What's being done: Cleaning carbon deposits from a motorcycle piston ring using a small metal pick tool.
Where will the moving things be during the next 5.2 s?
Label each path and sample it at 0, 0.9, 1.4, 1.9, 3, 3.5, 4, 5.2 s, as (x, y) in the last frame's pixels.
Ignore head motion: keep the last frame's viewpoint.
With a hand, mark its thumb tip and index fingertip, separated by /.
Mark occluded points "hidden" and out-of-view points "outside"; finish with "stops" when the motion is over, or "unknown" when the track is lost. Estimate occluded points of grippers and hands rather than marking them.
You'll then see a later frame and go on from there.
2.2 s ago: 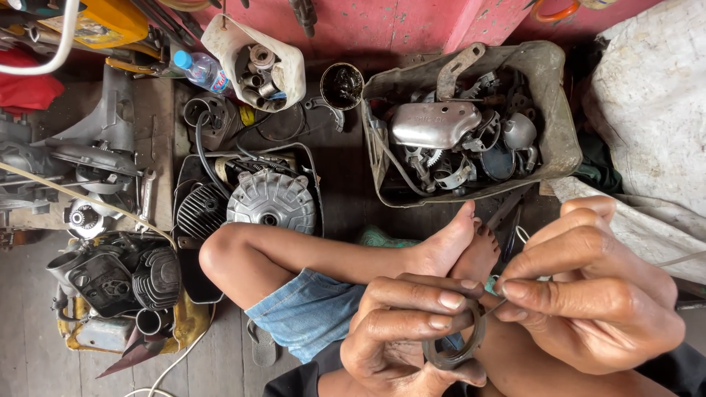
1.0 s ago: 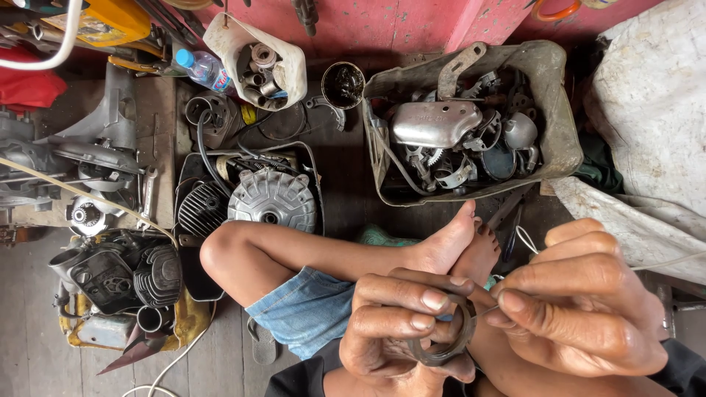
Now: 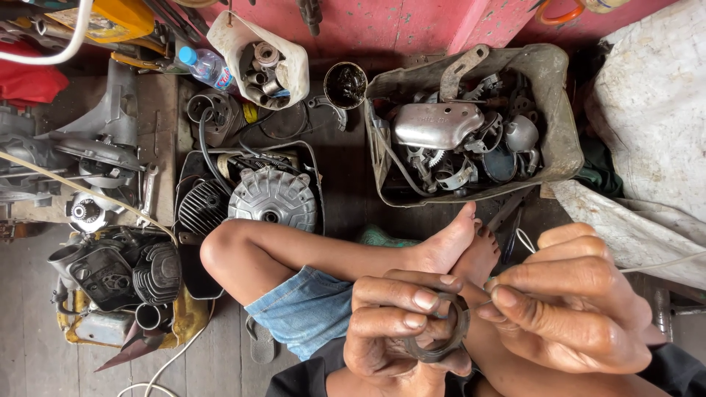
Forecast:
small thin metal pick: (482, 305) (493, 310) (486, 296) (489, 304) (491, 288) (485, 287) (482, 300) (486, 304)
left hand: (468, 362)/(417, 319) (485, 368)/(428, 322) (479, 354)/(430, 314) (480, 372)/(425, 321) unknown
right hand: (479, 310)/(507, 304) (493, 314)/(518, 310) (490, 298)/(504, 290) (492, 309)/(507, 300) (491, 291)/(518, 290) (484, 288)/(506, 286) (479, 303)/(500, 300) (487, 308)/(511, 307)

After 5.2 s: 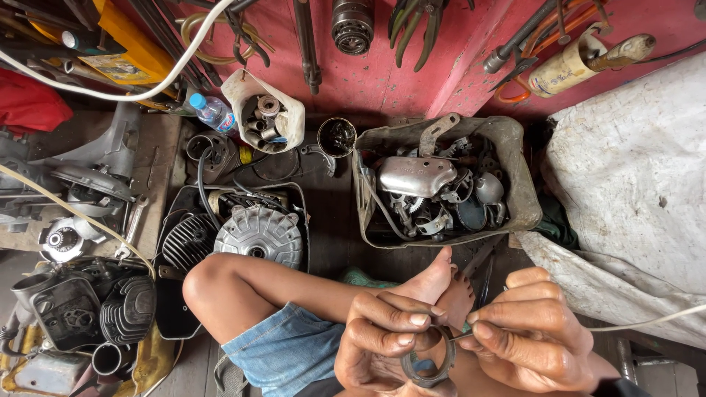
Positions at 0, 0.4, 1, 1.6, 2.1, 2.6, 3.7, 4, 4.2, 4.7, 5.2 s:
dark metal ring: (428, 354) (430, 356) (425, 370) (427, 368) (429, 364) (428, 356) (422, 358) (426, 358) (419, 345) (418, 345) (419, 351)
left hand: (436, 368)/(409, 347) (433, 376)/(408, 346) outside/(403, 359) outside/(404, 357) (450, 391)/(405, 359) (455, 391)/(405, 353) (449, 388)/(399, 355) (453, 388)/(400, 356) (448, 383)/(395, 347) (448, 378)/(390, 348) (443, 387)/(392, 355)
right hand: (463, 341)/(484, 338) (464, 337)/(483, 337) (464, 342)/(486, 339) (466, 351)/(491, 345) (468, 349)/(485, 338) (467, 350)/(485, 343) (464, 339)/(480, 331) (463, 331)/(480, 324) (462, 336)/(475, 329) stops

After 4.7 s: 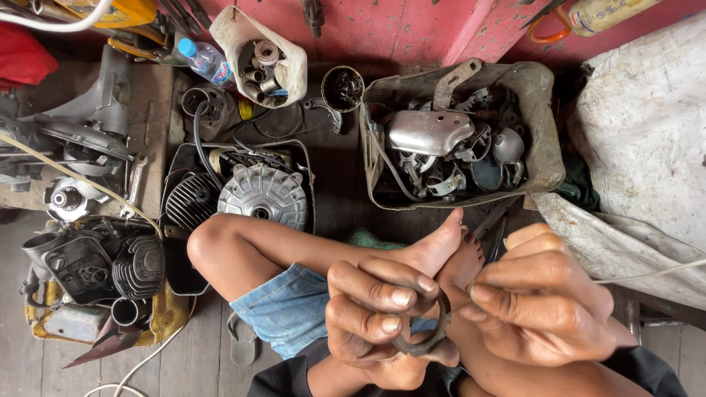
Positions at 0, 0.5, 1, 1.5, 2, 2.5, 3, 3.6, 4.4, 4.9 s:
dark metal ring: (422, 322) (423, 328) (419, 323) (418, 320) (431, 345) (452, 374) (449, 375) (439, 334) (450, 335) (438, 317)
small thin metal pick: (461, 308) (462, 315) (453, 316) (455, 306) (492, 296) (471, 289) (469, 307) (485, 346) (502, 336) (465, 312)
left hand: (454, 357)/(390, 325) (449, 366)/(392, 333) (448, 356)/(387, 328) (449, 353)/(388, 329) (422, 366)/(389, 355) (411, 386)/(403, 390) (388, 375)/(398, 385) (454, 364)/(382, 334) (445, 374)/(449, 306) (450, 355)/(416, 302)
right hand: (464, 313)/(481, 300) (468, 314)/(483, 305) (459, 314)/(474, 304) (460, 306)/(476, 296) (493, 286)/(501, 275) (472, 277)/(478, 269) (479, 310)/(479, 297) (473, 334)/(460, 327) (485, 316)/(476, 323) (476, 301)/(482, 285)

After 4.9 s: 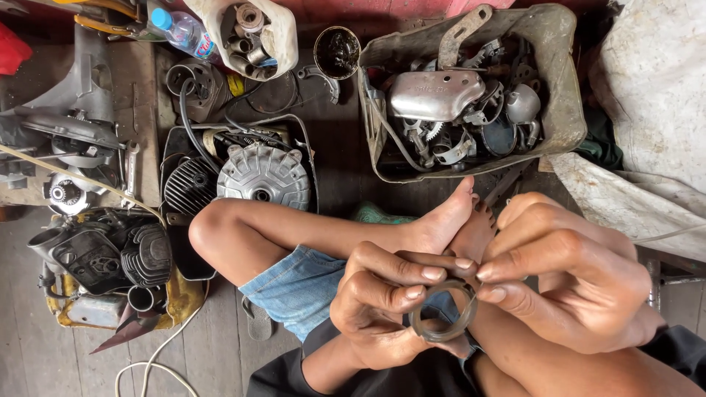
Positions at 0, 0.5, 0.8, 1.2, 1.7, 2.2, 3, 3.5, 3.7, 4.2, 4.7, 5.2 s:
dark metal ring: (442, 311) (437, 317) (435, 320) (431, 318) (433, 322) (434, 317) (431, 335) (435, 333) (432, 318) (430, 320) stops
small thin metal pick: (472, 300) (475, 294) (472, 295) (469, 297) (475, 303) (478, 297) (509, 304) (482, 302) (474, 309) (476, 310) (482, 310) (484, 310)
left hand: (456, 350)/(417, 298) (454, 361)/(415, 295) (446, 362)/(413, 297) (450, 359)/(406, 297) (451, 365)/(408, 299) (458, 359)/(407, 295) (447, 359)/(393, 325) (464, 361)/(399, 329) (460, 350)/(393, 317) (460, 347)/(392, 317) (464, 348)/(393, 319) (462, 354)/(396, 324)
right hand: (485, 287)/(491, 271) (486, 292)/(502, 282) (478, 298)/(497, 291) (473, 289)/(495, 286) (480, 296)/(498, 291) (486, 291)/(500, 287) (514, 300)/(537, 288) (486, 306)/(510, 298) (481, 312)/(500, 302) (484, 314)/(504, 305) (490, 317)/(511, 302) (492, 315)/(523, 313)

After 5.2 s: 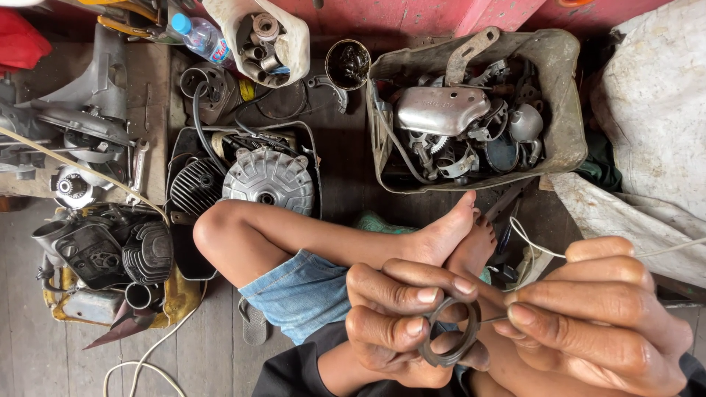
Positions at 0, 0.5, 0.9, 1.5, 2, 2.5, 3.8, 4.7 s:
dark metal ring: (449, 330) (451, 326) (447, 321) (440, 321) (434, 313) (439, 313) (452, 317) (448, 325)
small thin metal pick: (494, 320) (494, 313) (491, 309) (483, 309) (475, 311) (483, 299) (507, 308) (501, 312)
left hand: (475, 361)/(415, 327) (471, 352)/(421, 320) (473, 350)/(414, 317) (469, 351)/(406, 317) (472, 343)/(406, 311) (476, 343)/(410, 307) (480, 349)/(419, 297) (484, 352)/(414, 317)
right hand: (502, 325)/(533, 325) (496, 318)/(528, 318) (493, 313)/(517, 308) (482, 317)/(506, 307) (482, 317)/(497, 304) (482, 304)/(506, 298) (514, 311)/(539, 299) (501, 317)/(540, 320)

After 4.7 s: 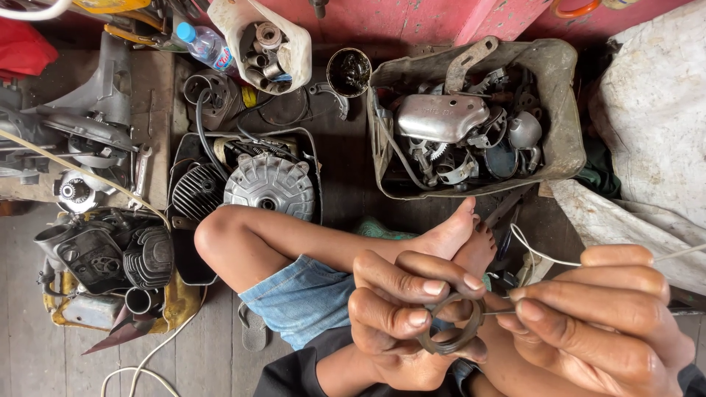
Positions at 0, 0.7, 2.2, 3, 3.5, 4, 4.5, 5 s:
dark metal ring: (449, 322) (445, 309) (459, 304) (472, 307) (480, 285) (461, 290) (465, 311) (467, 317)
small thin metal pick: (500, 312) (486, 304) (497, 315) (521, 326) (488, 313) hidden hidden hidden
left hand: (484, 349)/(416, 313) (473, 327)/(422, 303) (468, 326)/(410, 309) (486, 334)/(422, 300) (472, 326)/(434, 253) (480, 346)/(445, 260) (450, 350)/(465, 278) (438, 343)/(476, 284)
right hand: (499, 318)/(538, 320) (489, 305)/(510, 299) (502, 299)/(491, 281) (513, 303)/(499, 310) (490, 307)/(498, 293) (471, 315)/(475, 300) (482, 327)/(486, 314) (483, 331)/(498, 321)

